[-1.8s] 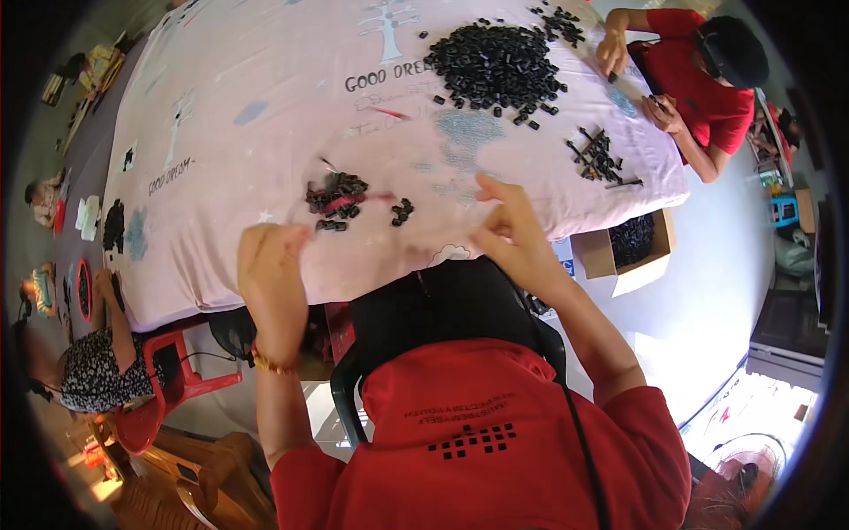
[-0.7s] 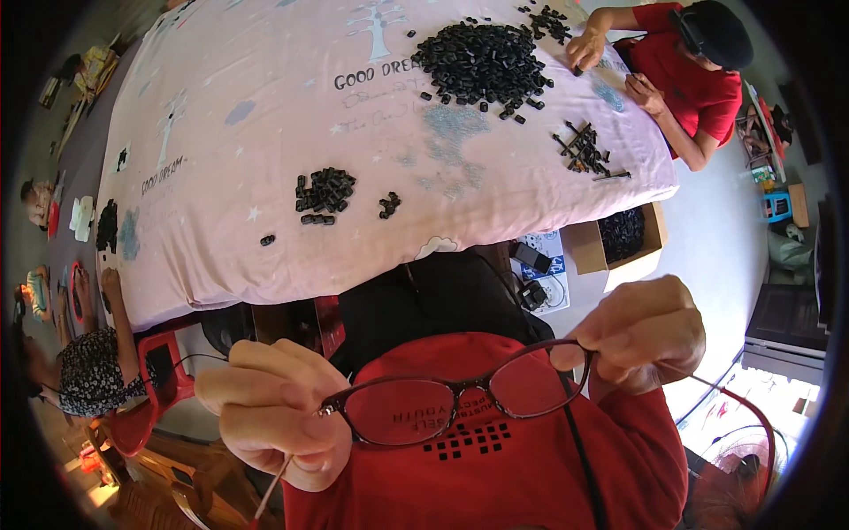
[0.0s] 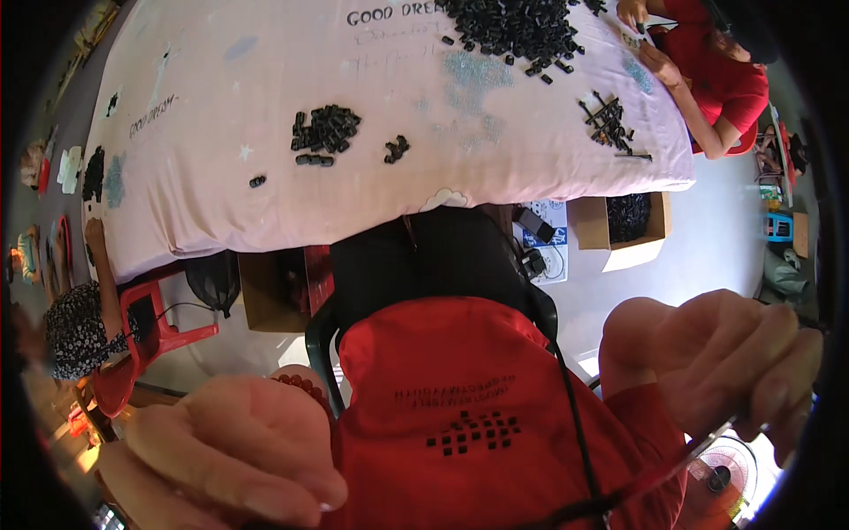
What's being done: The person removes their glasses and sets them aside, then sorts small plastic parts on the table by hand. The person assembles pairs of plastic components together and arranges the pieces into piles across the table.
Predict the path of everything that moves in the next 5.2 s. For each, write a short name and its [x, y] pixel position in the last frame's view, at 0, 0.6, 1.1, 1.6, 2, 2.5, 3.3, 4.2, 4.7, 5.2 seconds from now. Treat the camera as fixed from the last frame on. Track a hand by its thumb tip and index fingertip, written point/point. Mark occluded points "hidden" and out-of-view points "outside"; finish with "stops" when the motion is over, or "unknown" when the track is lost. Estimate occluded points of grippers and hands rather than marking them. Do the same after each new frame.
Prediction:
large handful of black plastic parts: hidden hidden hidden hidden hidden hidden hidden outside [441, 8] [396, 40]
right hand: [709, 445]/[734, 440] [682, 486]/[692, 491] [674, 493]/[706, 498] [690, 430]/[676, 458] [510, 176]/[490, 162] [516, 179]/[503, 168] [506, 160]/[493, 145] [472, 35]/[508, 12] [434, 31]/[456, 4] [398, 67]/[416, 33]

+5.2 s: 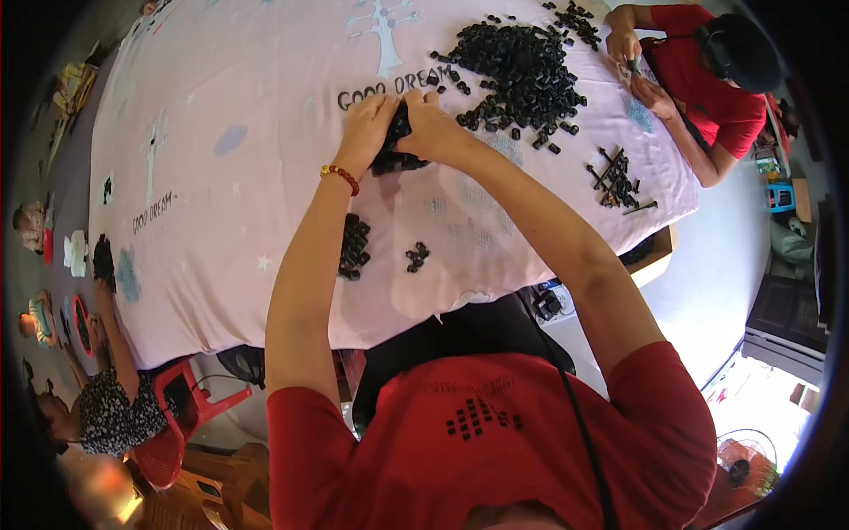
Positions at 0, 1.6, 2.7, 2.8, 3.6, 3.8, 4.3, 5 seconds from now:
small bunch of black plastic parts: [353, 245] [353, 245] [353, 245] [353, 245] [353, 245] [337, 249] [337, 232] [324, 186]
large handful of black plastic parts: [397, 139] [383, 204] [388, 188] stops
left hand: [393, 98]/[394, 104] [368, 140]/[381, 137] [396, 183]/[396, 171] [405, 190]/[405, 183] [376, 252]/[313, 237] [368, 244]/[312, 227] [361, 231]/[322, 208] [339, 184]/[303, 166]
right hand: [398, 148]/[410, 104] [391, 185]/[379, 166] [534, 203]/[519, 191] [535, 208]/[521, 195] [510, 211]/[497, 199] [515, 212]/[502, 200] [516, 212]/[505, 202] [517, 203]/[505, 191]

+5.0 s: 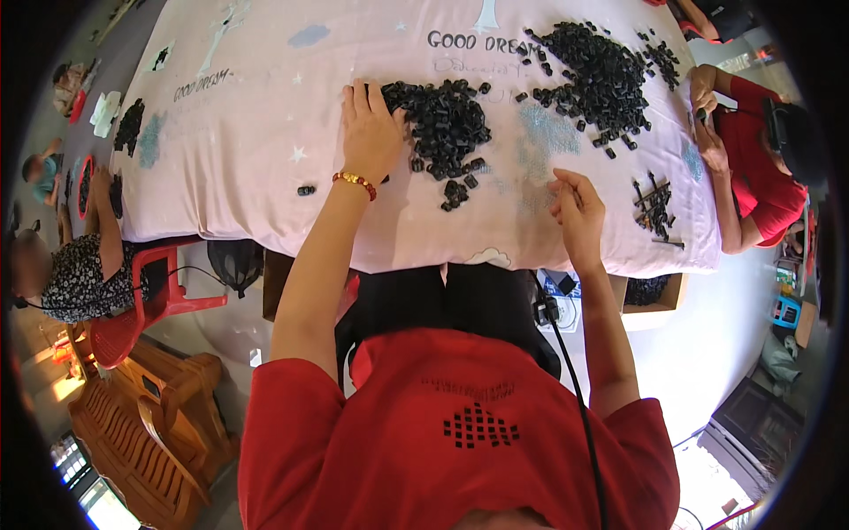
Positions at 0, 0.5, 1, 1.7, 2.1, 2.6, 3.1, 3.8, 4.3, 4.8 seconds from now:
small bunch of black plastic parts: [389, 103] [412, 54] [400, 55] stops
left hand: [401, 111]/[373, 82] [410, 57]/[392, 35] [386, 74]/[384, 66] [398, 86]/[401, 78] [396, 86]/[398, 79] [410, 78]/[407, 75] [433, 194]/[424, 181] [456, 86]/[458, 75] [441, 105]/[445, 91] [488, 136]/[497, 125]
right hand: [563, 187]/[555, 173] [576, 188]/[566, 173] [573, 204]/[565, 187] [569, 217]/[562, 200] [568, 219]/[561, 201] [570, 224]/[563, 208] [560, 210]/[553, 194] [482, 91]/[478, 79] [516, 124]/[498, 105] [564, 166]/[552, 140]

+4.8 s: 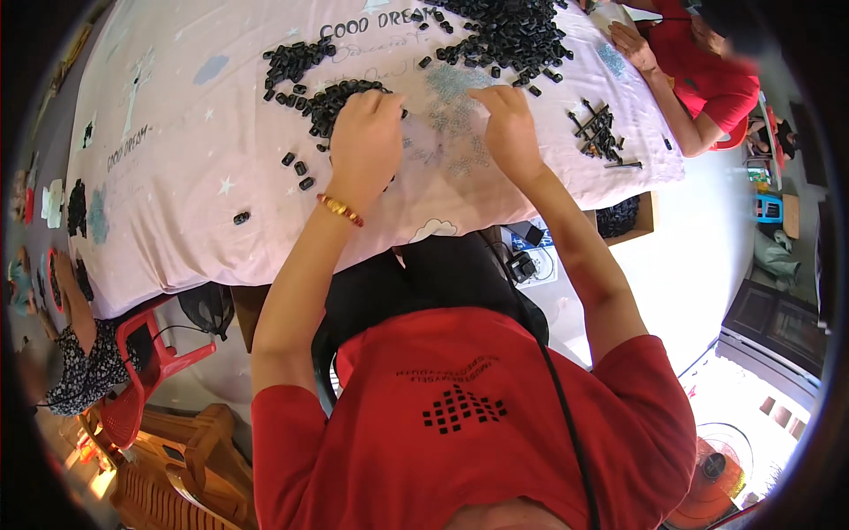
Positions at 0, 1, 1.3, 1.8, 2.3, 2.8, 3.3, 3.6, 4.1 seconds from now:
small black plastic housing: hidden hidden hidden hidden hidden [359, 181] [366, 170] [363, 170] [419, 191]
pile of tiny silver-blue springs: [458, 90] [463, 101] [463, 102] [472, 122] [456, 120] stops
left hand: [398, 111]/[404, 97] [430, 78]/[446, 69] [432, 79]/[446, 70] [438, 129]/[454, 114] [424, 232]/[437, 214] [358, 186]/[356, 171] [374, 169]/[363, 166] [370, 171]/[363, 169] [419, 196]/[415, 187]
right hand: [487, 117]/[467, 96] [488, 89]/[470, 71] [485, 89]/[464, 70] [497, 114]/[473, 93] [467, 140]/[438, 116] [475, 153]/[439, 131] [470, 166]/[438, 144] [466, 178]/[440, 159] [441, 160]/[438, 152]

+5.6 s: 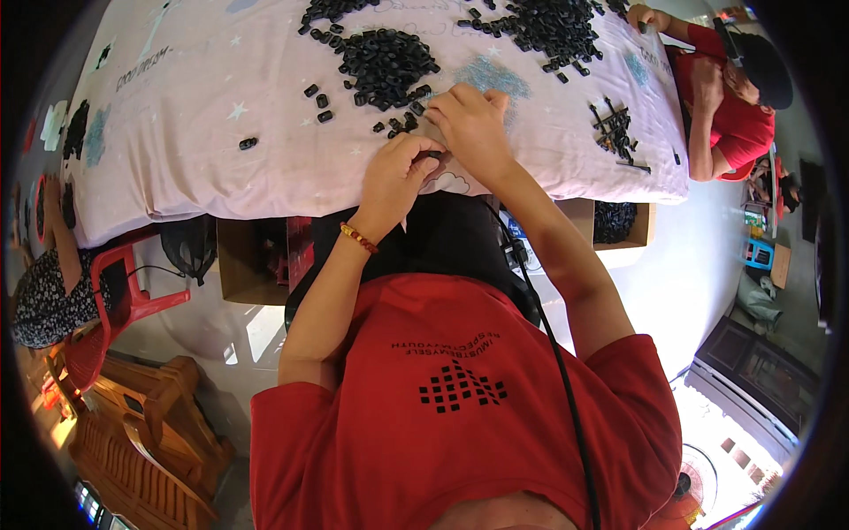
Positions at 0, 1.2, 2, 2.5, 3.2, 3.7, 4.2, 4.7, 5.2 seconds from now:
small black plastic insert: hidden hidden hidden hidden [448, 119] [446, 141] [443, 147] [439, 147] hidden
right hand: [434, 115]/[432, 110] [448, 144]/[444, 135] [445, 150]/[441, 142] [424, 131]/[412, 120] [453, 124]/[445, 111] [457, 140]/[452, 133] [452, 148]/[450, 143] [446, 148]/[446, 147] [443, 145]/[442, 142]

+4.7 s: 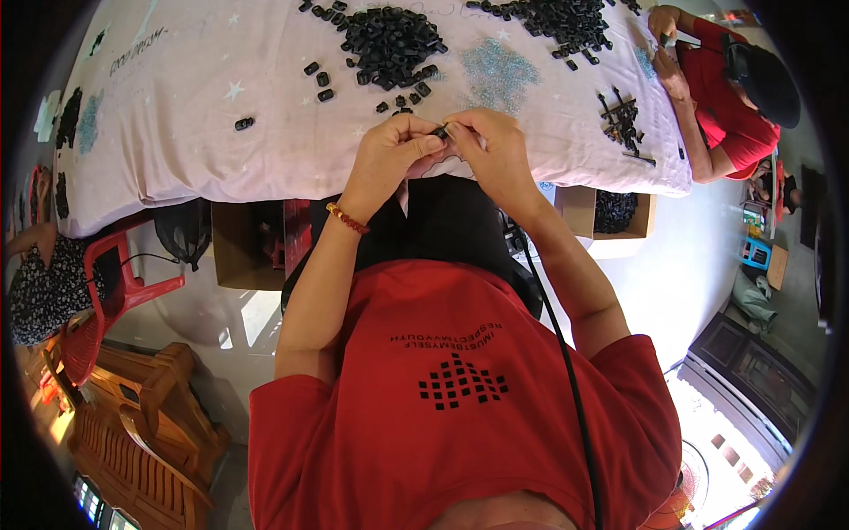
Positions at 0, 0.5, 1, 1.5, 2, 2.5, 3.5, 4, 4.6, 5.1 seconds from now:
left hand: [436, 140]/[437, 134] [434, 138]/[435, 132] [428, 132]/[436, 129] [427, 127]/[437, 131] [426, 122]/[438, 123] [434, 124]/[443, 127] [440, 137]/[438, 146] [443, 139]/[430, 132] [433, 141]/[442, 132] [440, 157]/[439, 142]
right hand: [451, 130]/[451, 130] [448, 127]/[447, 124] [447, 127]/[444, 125] [451, 128]/[450, 127] [449, 130]/[450, 126] [442, 145]/[452, 123] [442, 159]/[445, 143] [446, 159]/[458, 148] [461, 100]/[459, 93] [450, 82]/[449, 77]

